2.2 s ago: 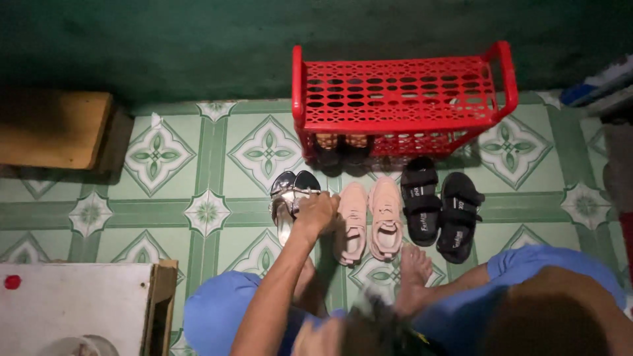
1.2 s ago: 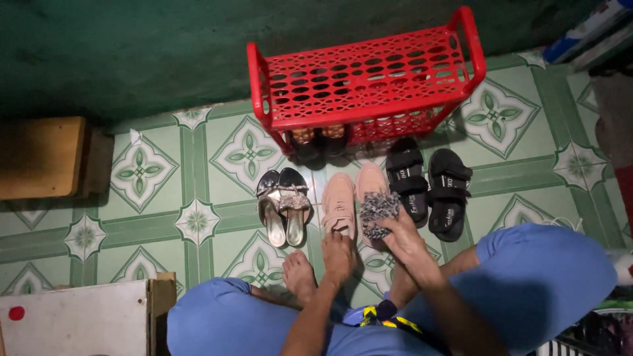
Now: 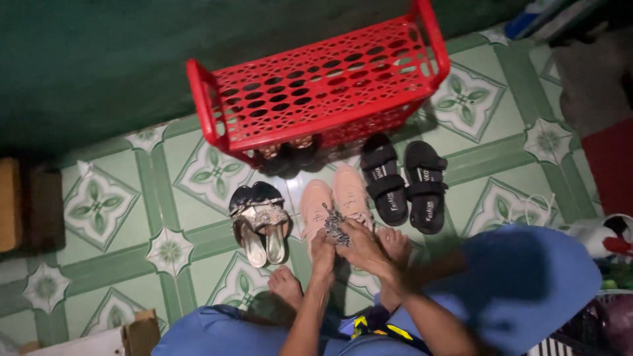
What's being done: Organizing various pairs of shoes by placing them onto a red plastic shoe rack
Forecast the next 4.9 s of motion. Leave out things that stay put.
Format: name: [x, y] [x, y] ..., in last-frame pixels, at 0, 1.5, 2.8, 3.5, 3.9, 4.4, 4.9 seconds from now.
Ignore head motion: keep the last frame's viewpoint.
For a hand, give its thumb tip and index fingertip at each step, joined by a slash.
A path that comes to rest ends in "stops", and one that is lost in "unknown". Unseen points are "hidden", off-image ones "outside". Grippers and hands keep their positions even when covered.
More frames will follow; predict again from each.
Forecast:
black-and-white patterned cloth: [335, 227] [344, 215] [334, 199] [345, 199] [351, 206] stops
black strap sandal: [384, 180] [389, 188] [359, 131] [347, 136] [354, 136] stops
left hand: [334, 234]/[336, 228] [353, 212]/[348, 204] [343, 199]/[342, 197] [352, 198]/[348, 193] [360, 205]/[354, 198] [358, 208]/[353, 201] [358, 208]/[354, 207]
right hand: [340, 246]/[341, 228] [390, 206]/[394, 204] [365, 118]/[366, 108] [345, 143]/[353, 131] [408, 178]/[441, 171] [403, 195]/[446, 186] [429, 182]/[438, 188]

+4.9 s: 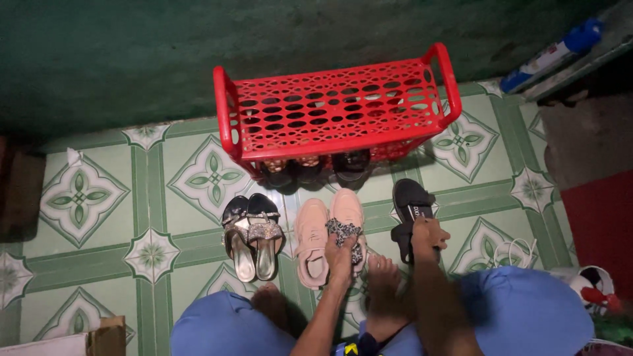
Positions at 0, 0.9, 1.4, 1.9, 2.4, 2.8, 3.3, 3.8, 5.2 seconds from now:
black-and-white patterned cloth: [344, 235] [342, 237] [358, 236] [382, 223] [389, 185] [398, 167] [396, 159] [388, 165] [376, 209]
black strap sandal: [412, 216] [413, 213] [406, 198] [400, 182] [407, 161] [416, 147] [408, 145] hidden [394, 157]
left hand: [354, 237]/[348, 235] [352, 238]/[347, 237] [370, 240]/[365, 234] [389, 227]/[384, 218] [397, 186]/[391, 177] [408, 165]/[395, 161] [397, 156]/[402, 148] [392, 163]/[387, 158] [369, 190]/[379, 189]
right hand: [420, 217]/[428, 224] [427, 232]/[433, 227] [427, 219]/[435, 211] [418, 203]/[425, 194] [417, 169]/[428, 162] [424, 150]/[435, 138] [415, 143]/[427, 132] [401, 126]/[407, 119] [382, 195]/[378, 189]

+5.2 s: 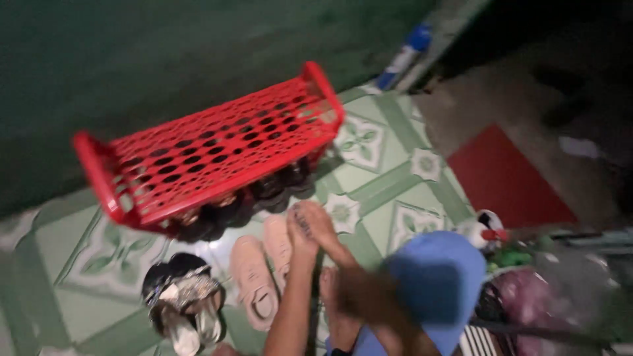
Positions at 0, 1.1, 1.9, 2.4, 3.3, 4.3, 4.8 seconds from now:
black-and-white patterned cloth: [303, 225] [297, 243] [301, 228] [289, 234] [286, 236] [286, 245] [292, 238]
black and silver glitter heeled sandal: [166, 309] [166, 309] [166, 309] [166, 309] [174, 288] [155, 327] [161, 318]
left hand: [291, 209]/[300, 205] [293, 251]/[300, 239] [278, 278]/[282, 274] [226, 283]/[226, 283] [189, 285]/[166, 289] [175, 323]/[167, 331] [166, 316]/[165, 320]
right hand: [303, 211]/[299, 206] [298, 248]/[294, 232] [293, 233]/[301, 222] [282, 241]/[291, 224] [281, 246]/[288, 228] [281, 257]/[289, 235] [285, 249]/[296, 226]

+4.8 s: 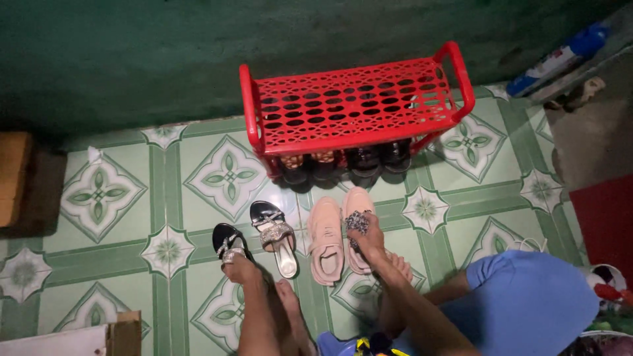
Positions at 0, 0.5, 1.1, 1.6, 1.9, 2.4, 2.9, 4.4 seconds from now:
black-and-white patterned cloth: [358, 223] [352, 214] [317, 260] [336, 276] [370, 236] [315, 246] [364, 228] [371, 245]
black and silver glitter heeled sandal: [231, 251] [271, 221] [288, 223] [284, 224] [301, 225] [352, 220] [332, 238] [350, 228]
left hand: [236, 251]/[234, 254] [263, 227]/[263, 218] [282, 239]/[291, 223] [271, 238]/[275, 221] [273, 241]/[294, 220] [305, 244]/[325, 228] [346, 249]/[345, 245] [353, 248]/[354, 242]
right hand: [349, 231]/[364, 214] [356, 219]/[355, 202] [325, 265]/[318, 242] [342, 282]/[336, 255] [363, 250]/[374, 225] [329, 253]/[314, 230] [377, 236]/[366, 213] [380, 254]/[380, 237]

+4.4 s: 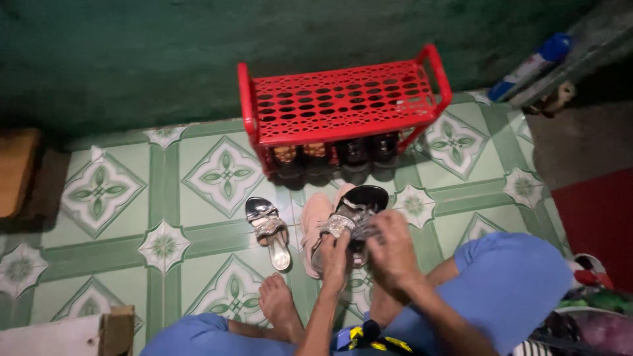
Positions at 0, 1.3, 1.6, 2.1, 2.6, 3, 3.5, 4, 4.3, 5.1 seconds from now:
black-and-white patterned cloth: [364, 227] [368, 217] [348, 205] [360, 202] [370, 199] [363, 209] [376, 209] [378, 207] [385, 217] [390, 211]
black and silver glitter heeled sandal: [343, 220] [351, 228] [375, 239] [385, 247] [346, 229] [360, 200] [369, 192] [379, 192] [370, 199] [377, 204]
left hand: [346, 234]/[347, 230] [383, 246]/[377, 238] [390, 263]/[385, 245] [377, 259]/[371, 252] [347, 226]/[345, 231] [334, 212]/[352, 212] [355, 207]/[367, 209] [364, 211]/[380, 208] [356, 206]/[366, 198] [347, 212]/[368, 205]
right hand: [372, 236]/[373, 220] [379, 218]/[374, 206] [357, 210]/[353, 199] [334, 242]/[330, 236] [377, 205]/[375, 196] [364, 228]/[364, 212] [374, 227]/[379, 206] [380, 224]/[381, 204] [384, 226]/[391, 212] [390, 229]/[396, 212]

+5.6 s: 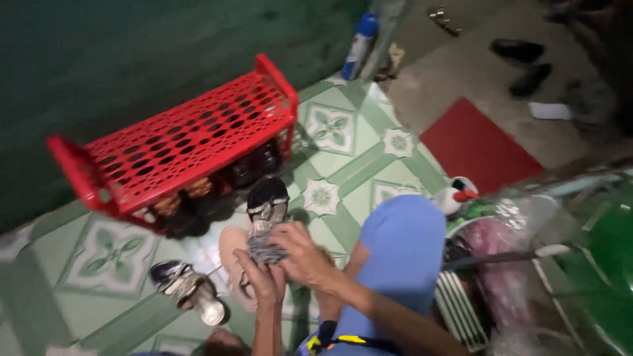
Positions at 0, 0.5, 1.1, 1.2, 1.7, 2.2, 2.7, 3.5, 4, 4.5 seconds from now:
black-and-white patterned cloth: [265, 248] [273, 218] [311, 204] [315, 205] [298, 206] [295, 206] [297, 209] [280, 220] [274, 200] [277, 217]
black and silver glitter heeled sandal: [266, 220] [260, 244] [205, 189] [161, 154] [104, 138] [101, 140] [99, 153] stops
black and silver glitter heeled sandal: [187, 290] [187, 290] [187, 290] [187, 290] [187, 290] [187, 290] [187, 290] [175, 283] [231, 251] [257, 250]
left hand: [238, 253]/[261, 235] [279, 250]/[279, 259] [232, 213]/[230, 208] [186, 175]/[179, 166] [102, 122]/[113, 124] [116, 133]/[97, 135] [140, 173]/[123, 161] [210, 297]/[191, 311] [250, 294]/[222, 287] [267, 293]/[242, 283]
right hand: [285, 257]/[273, 238] [286, 228]/[278, 208] [321, 205]/[311, 191] [322, 205]/[313, 194] [303, 207]/[292, 193] [301, 207]/[289, 194] [300, 210]/[291, 197] [287, 221]/[276, 211] [282, 205]/[276, 192] [291, 222]/[278, 209]

